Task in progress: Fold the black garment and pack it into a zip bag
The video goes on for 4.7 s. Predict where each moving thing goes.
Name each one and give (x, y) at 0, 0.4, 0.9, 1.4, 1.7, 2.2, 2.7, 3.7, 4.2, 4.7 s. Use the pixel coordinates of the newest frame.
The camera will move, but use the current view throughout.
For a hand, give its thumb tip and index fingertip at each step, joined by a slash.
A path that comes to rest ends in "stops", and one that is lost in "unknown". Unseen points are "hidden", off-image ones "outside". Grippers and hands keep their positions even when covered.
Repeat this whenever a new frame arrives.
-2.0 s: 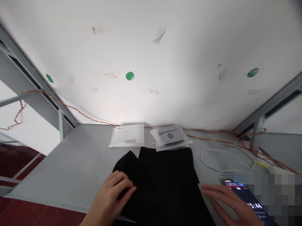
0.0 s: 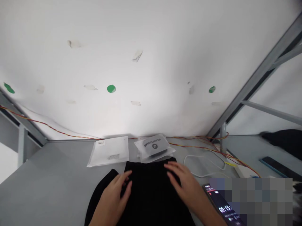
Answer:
black garment: (147, 193) (147, 193) (147, 193) (147, 193) (147, 193) (147, 193) (147, 193) (147, 193) (147, 193) (146, 222)
frosted Rockbros zip bag: (154, 146) (155, 143) (142, 197) (140, 193) (145, 193) (152, 195) (155, 192) (156, 194) (157, 199) (137, 188)
left hand: (129, 182)/(132, 171) (145, 148)/(148, 143) (124, 209)/(129, 196) (165, 221)/(169, 222) (139, 217)/(143, 218) (128, 196)/(132, 193) (149, 169)/(151, 172) (145, 173)/(146, 177) (145, 175)/(143, 178) (131, 161)/(137, 163)
right hand: (169, 173)/(163, 165) (166, 143)/(165, 140) (172, 220)/(165, 211) (175, 221)/(170, 223) (181, 213)/(177, 214) (191, 210)/(188, 206) (179, 206)/(177, 197) (171, 188)/(170, 188) (168, 188)/(168, 183) (189, 215)/(185, 192)

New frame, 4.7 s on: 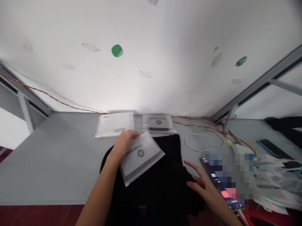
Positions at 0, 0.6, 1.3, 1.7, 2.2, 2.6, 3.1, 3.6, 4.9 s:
black garment: (151, 179) (133, 182) (133, 182) (151, 173) (163, 177) (152, 176) (141, 182) (153, 176) (156, 177)
frosted Rockbros zip bag: (141, 156) (139, 155) (115, 123) stops
left hand: (136, 134)/(141, 136) (121, 168)/(122, 171) (101, 141)/(105, 133) (169, 174)/(164, 159) (167, 162)/(170, 153) (171, 174)/(177, 169) (117, 166)/(117, 158) (134, 171)/(134, 166) (143, 155)/(144, 153)
right hand: (186, 176)/(184, 160) (156, 149)/(154, 142) (142, 128)/(139, 121) (185, 177)/(182, 165) (191, 165)/(188, 157) (187, 165)/(187, 162) (150, 166)/(147, 163) (183, 169)/(179, 165) (187, 164)/(180, 158)

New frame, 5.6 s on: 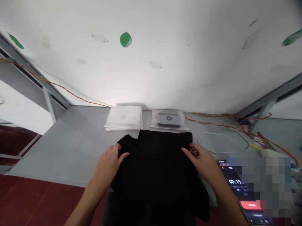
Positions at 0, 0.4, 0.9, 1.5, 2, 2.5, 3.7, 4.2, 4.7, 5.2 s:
frosted Rockbros zip bag: (168, 119) (168, 119) (168, 119) (168, 119) (168, 119) (168, 119) (169, 140) (167, 135) (162, 150) (161, 149)
left hand: (126, 152)/(121, 154) (123, 148)/(117, 145) (115, 157)/(113, 147) (152, 176)/(152, 154) (150, 179)/(147, 152) (145, 151)/(150, 140) (150, 148)/(161, 138) (154, 143)/(165, 134) (156, 166)/(163, 159) (188, 174)/(190, 174)
right hand: (184, 149)/(187, 148) (188, 154)/(190, 148) (195, 200)/(192, 181) (163, 173)/(164, 154) (154, 169)/(154, 151) (188, 152)/(185, 141) (197, 164)/(192, 157) (186, 149)/(180, 141) (197, 175)/(193, 172) (192, 173)/(186, 172)

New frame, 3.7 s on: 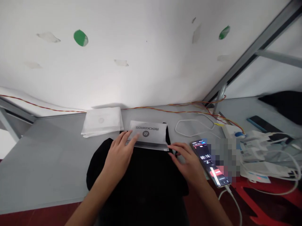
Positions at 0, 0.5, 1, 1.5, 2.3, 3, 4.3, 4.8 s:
frosted Rockbros zip bag: (147, 135) (146, 131) (143, 146) (141, 145) (150, 149) (149, 144) (139, 141) (123, 142)
left hand: (130, 146)/(139, 135) (134, 141)/(143, 130) (137, 163)/(143, 154) (164, 162)/(166, 162) (130, 168)/(130, 167) (143, 159)/(140, 159) (125, 133)/(123, 137) (107, 153)/(104, 166)
right hand: (173, 151)/(168, 146) (163, 140)/(157, 134) (174, 161)/(170, 159) (169, 160)/(164, 161) (183, 156)/(178, 154) (169, 163)/(164, 158) (161, 153)/(161, 137) (146, 136)/(145, 132)

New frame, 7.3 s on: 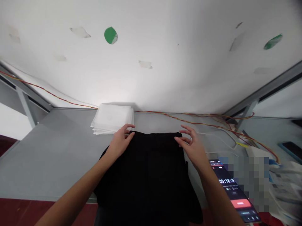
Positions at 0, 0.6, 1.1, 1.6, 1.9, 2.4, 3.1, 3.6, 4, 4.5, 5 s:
black garment: (149, 173) (149, 175) (150, 181) (146, 177) (146, 175) (151, 179) (147, 178) (155, 179) (145, 179) (146, 176) (144, 178)
left hand: (134, 132)/(135, 127) (165, 175)/(171, 167) (134, 166)/(136, 158) (133, 173)/(121, 152) (130, 173)/(129, 156) (113, 188)/(109, 190) (122, 152)/(129, 151) (145, 124)/(145, 122) (93, 157)/(94, 152) (136, 138)/(138, 137) (122, 197)/(128, 191)
right hand: (173, 136)/(179, 125) (182, 168)/(180, 156) (150, 186)/(144, 163) (172, 178)/(174, 162) (169, 174)/(167, 163) (210, 155)/(205, 152) (177, 163)/(177, 162) (209, 195)/(202, 187) (172, 136)/(169, 135) (175, 142)/(170, 135) (176, 205)/(164, 195)

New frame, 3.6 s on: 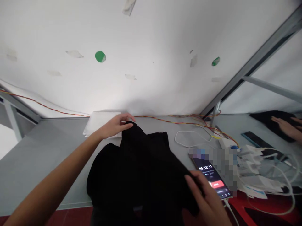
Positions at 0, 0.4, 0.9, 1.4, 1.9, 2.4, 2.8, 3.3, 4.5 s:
black garment: (144, 171) (136, 173) (138, 173) (135, 173) (135, 173) (133, 175) (132, 176) (133, 176) (129, 180)
left hand: (133, 126)/(134, 125) (89, 158)/(89, 155) (128, 140)/(129, 140) (116, 194)/(122, 188) (111, 170)/(117, 162) (102, 154)/(104, 153) (106, 158)/(107, 156) (113, 149)/(108, 151) (87, 190)/(87, 191)
right hand: (188, 178)/(184, 174) (157, 135)/(155, 134) (161, 140)/(157, 135) (166, 195)/(154, 187) (149, 178)/(142, 162) (140, 181)/(136, 163) (141, 181)/(137, 164) (142, 180)/(136, 164) (120, 165)/(112, 161)

